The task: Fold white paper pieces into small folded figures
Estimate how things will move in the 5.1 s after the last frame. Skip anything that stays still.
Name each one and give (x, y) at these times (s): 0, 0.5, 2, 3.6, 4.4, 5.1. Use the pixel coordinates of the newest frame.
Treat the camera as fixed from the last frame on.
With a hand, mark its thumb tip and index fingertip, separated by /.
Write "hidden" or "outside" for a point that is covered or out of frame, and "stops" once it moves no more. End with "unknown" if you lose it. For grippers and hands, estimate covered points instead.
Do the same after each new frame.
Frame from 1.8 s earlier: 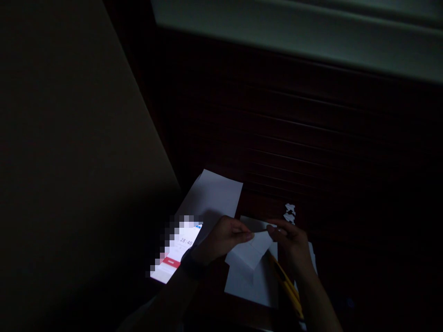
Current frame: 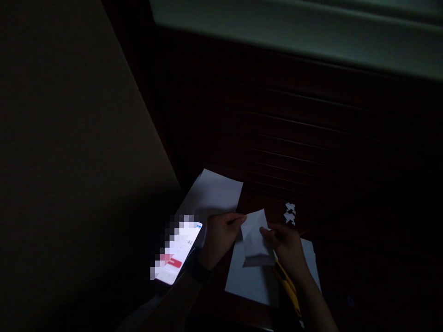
small creased white paper piece: (257, 239) (263, 245) (273, 258) (262, 232) (261, 237) (257, 237)
left hand: (246, 217)/(246, 218) (240, 226)/(243, 233) (246, 229)/(253, 227) (253, 224)/(252, 220) (255, 224)/(253, 237) (256, 226)/(258, 224)
right hand: (264, 229)/(262, 228) (269, 232)/(269, 235) (275, 244)/(269, 239) (281, 218)/(268, 216) (265, 227)/(273, 224) (266, 229)/(263, 225)

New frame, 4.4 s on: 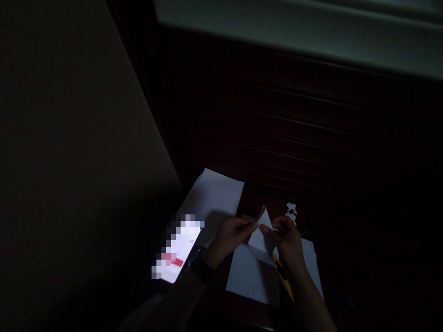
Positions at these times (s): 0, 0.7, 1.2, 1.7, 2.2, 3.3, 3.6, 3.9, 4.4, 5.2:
small creased white paper piece: (262, 237) (259, 237) (259, 236) (255, 237) (252, 235) (255, 238) stops
left hand: (257, 225)/(254, 237) (257, 226)/(259, 224) (255, 230)/(262, 222) (253, 236)/(261, 228) (259, 231)/(265, 224) (262, 233)/(265, 230) (261, 238)/(264, 234) (261, 238)/(264, 234) (260, 230)/(263, 226) (261, 231)/(264, 227)
right hand: (266, 227)/(275, 224) (268, 229)/(265, 225) (271, 229)/(270, 217) (271, 233)/(270, 235) (269, 228)/(268, 227) (268, 228)/(271, 227) (269, 233)/(270, 233) (269, 232)/(268, 233) (268, 226)/(267, 223) (269, 225)/(268, 224)

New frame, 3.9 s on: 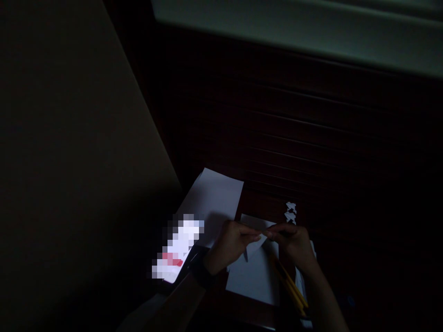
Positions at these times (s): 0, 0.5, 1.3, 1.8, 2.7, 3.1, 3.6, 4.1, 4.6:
small creased white paper piece: (254, 241) (255, 239) (257, 239) (257, 240) (255, 241) (255, 241) (254, 249) (255, 255) (252, 249)
left hand: (261, 237)/(264, 234) (260, 230)/(262, 225) (261, 230)/(263, 227) (262, 233)/(264, 229) (260, 229)/(262, 225) (259, 229)/(263, 225) (260, 234)/(259, 232) (262, 238)/(260, 238) (258, 233)/(256, 233)
right hand: (268, 232)/(268, 233) (267, 226)/(267, 222) (269, 225)/(268, 224) (269, 226)/(270, 225) (265, 226)/(264, 228) (265, 226)/(264, 229) (267, 225)/(265, 226) (268, 224)/(266, 228) (262, 230)/(260, 233)

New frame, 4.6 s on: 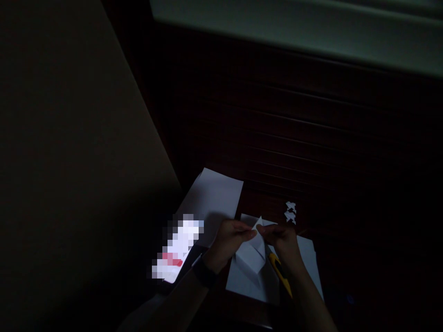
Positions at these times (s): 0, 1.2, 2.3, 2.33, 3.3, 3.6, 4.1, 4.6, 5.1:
small creased white paper piece: (252, 249) (241, 256) (247, 254) (247, 254) (243, 247) (242, 246) (245, 246) (256, 227) (259, 226)
left hand: (257, 233)/(255, 233) (250, 222)/(249, 227) (248, 217)/(250, 222) (248, 217)/(249, 222) (241, 212)/(247, 216) (238, 210)/(243, 214) (241, 211)/(246, 214) (242, 214)/(244, 209) (255, 229)/(256, 226)
right hand: (261, 229)/(260, 232) (251, 241)/(254, 253) (255, 238)/(257, 249) (255, 237)/(257, 249) (257, 240)/(256, 250) (259, 241)/(258, 251) (253, 236)/(252, 236) (268, 224)/(266, 219) (269, 225)/(269, 213)

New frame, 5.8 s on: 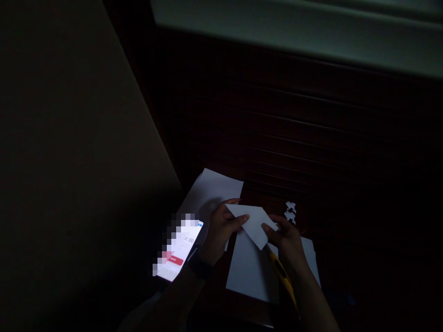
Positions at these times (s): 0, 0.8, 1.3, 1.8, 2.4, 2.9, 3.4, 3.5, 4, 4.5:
small creased white paper piece: (254, 224) (254, 236) (256, 233) (257, 234) (253, 228) (256, 234) (255, 247) (257, 245) (258, 238) (255, 250)
left hand: (246, 215)/(240, 200) (255, 225)/(255, 220) (250, 216)/(248, 225) (254, 222)/(253, 229) (253, 224)/(254, 224) (250, 225)/(252, 226) (250, 231)/(256, 223) (250, 231)/(255, 221) (251, 231)/(255, 220) (253, 235)/(257, 227)
right hand: (267, 225)/(268, 217) (265, 225)/(267, 225) (272, 221)/(263, 219) (267, 222)/(267, 225) (273, 224)/(270, 224) (271, 236)/(263, 229) (276, 242)/(268, 230) (275, 242)/(267, 226) (275, 235)/(269, 221) (272, 243)/(266, 231)

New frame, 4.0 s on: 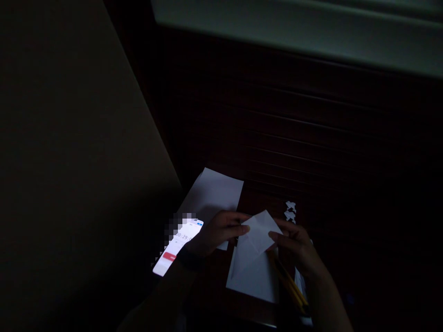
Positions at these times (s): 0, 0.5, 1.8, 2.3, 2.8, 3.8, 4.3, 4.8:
small creased white paper piece: (257, 237) (254, 248) (259, 223) (262, 219) (266, 215) (253, 233) (254, 245) (246, 244)
left hand: (249, 229)/(254, 219) (252, 234)/(256, 225) (250, 225)/(248, 202) (246, 220)/(242, 207) unknown
right hand: (274, 234)/(268, 220) (271, 241)/(265, 230) (268, 228)/(262, 219) (272, 224)/(269, 214) (277, 220)/(275, 213) (266, 234)/(259, 227) (275, 242)/(267, 233) (270, 240)/(266, 242)

